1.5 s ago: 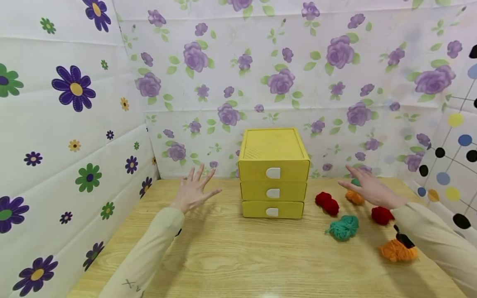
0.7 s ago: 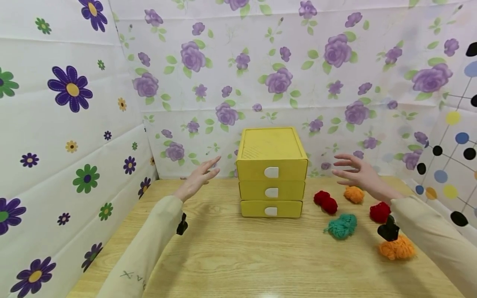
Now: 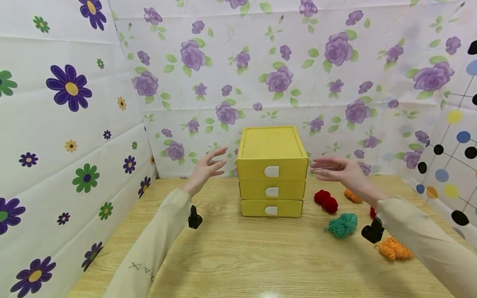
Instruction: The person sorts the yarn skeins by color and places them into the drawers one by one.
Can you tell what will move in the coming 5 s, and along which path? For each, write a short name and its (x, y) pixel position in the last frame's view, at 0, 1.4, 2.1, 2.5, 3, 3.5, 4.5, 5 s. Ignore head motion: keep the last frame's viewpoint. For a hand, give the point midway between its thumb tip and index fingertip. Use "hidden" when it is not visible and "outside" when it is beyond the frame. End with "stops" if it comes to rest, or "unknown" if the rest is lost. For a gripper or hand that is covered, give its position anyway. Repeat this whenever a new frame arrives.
left hand: (224, 154) (236, 149) stops
right hand: (311, 166) (283, 171) (277, 171) (276, 171) (276, 169) (276, 170) (277, 173) (278, 176)

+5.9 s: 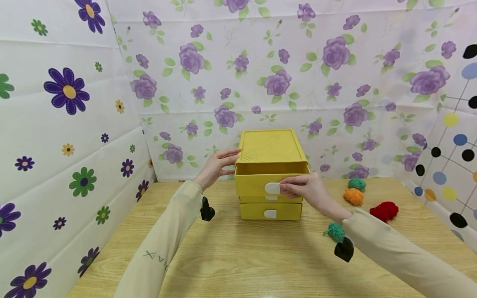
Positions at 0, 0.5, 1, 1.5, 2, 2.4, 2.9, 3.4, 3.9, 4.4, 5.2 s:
red yarn skein: (324, 205) (324, 205) (324, 205) (324, 205) (324, 205) (324, 205) (324, 205) (324, 205) (324, 205) (325, 204) (328, 190)
right hand: (278, 184) (279, 186) (281, 186) (304, 173) (323, 167) (327, 170) (325, 179) (322, 190) (319, 199) (320, 202) (326, 188)

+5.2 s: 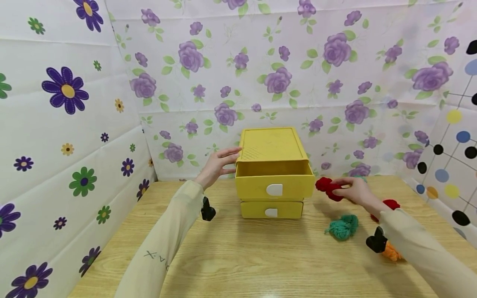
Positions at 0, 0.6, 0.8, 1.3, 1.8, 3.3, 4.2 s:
red yarn skein: (329, 189) (337, 173) (336, 167) (334, 153) (304, 149) (257, 162) (262, 174)
right hand: (327, 186) (335, 170) (336, 165) (336, 151) (308, 147) (259, 160) (287, 142)

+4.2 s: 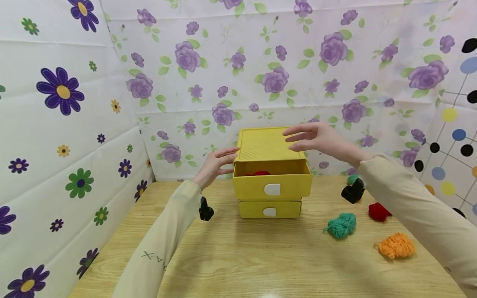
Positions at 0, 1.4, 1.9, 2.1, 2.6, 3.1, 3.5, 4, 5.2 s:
red yarn skein: (380, 212) (380, 212) (380, 212) (380, 212) (380, 212) (380, 212) (382, 209) (379, 212) (370, 198)
right hand: (284, 141) (347, 158) (362, 167) (366, 172) (373, 183) (374, 194) (373, 204) (377, 210) (369, 196)

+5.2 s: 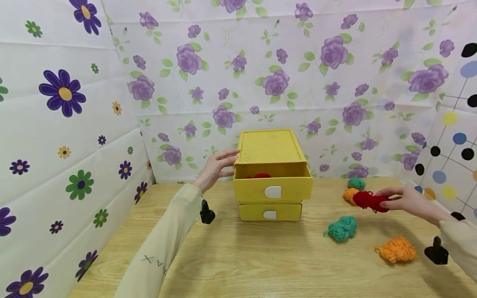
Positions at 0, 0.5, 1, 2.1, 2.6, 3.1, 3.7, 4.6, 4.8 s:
red yarn skein: (370, 201) (358, 193) (345, 180) (296, 157) (288, 161) (283, 176) (283, 176) hidden hidden
right hand: (370, 199) (359, 190) (347, 178) (300, 156) (291, 159) (292, 154) (287, 157) (282, 182) (281, 186)

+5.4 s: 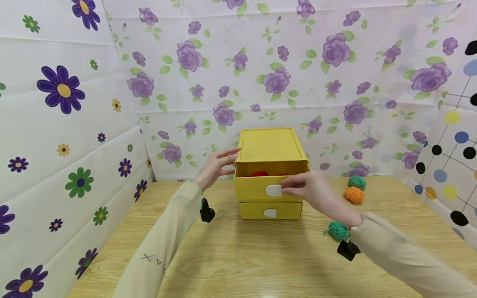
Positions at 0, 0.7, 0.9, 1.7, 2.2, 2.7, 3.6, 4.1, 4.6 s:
yellow drawer with white tab: (274, 188) (273, 187) (273, 186) (271, 176) (271, 172) stops
right hand: (278, 188) (276, 185) (276, 185) (274, 174) (273, 171) (278, 173) (275, 192) stops

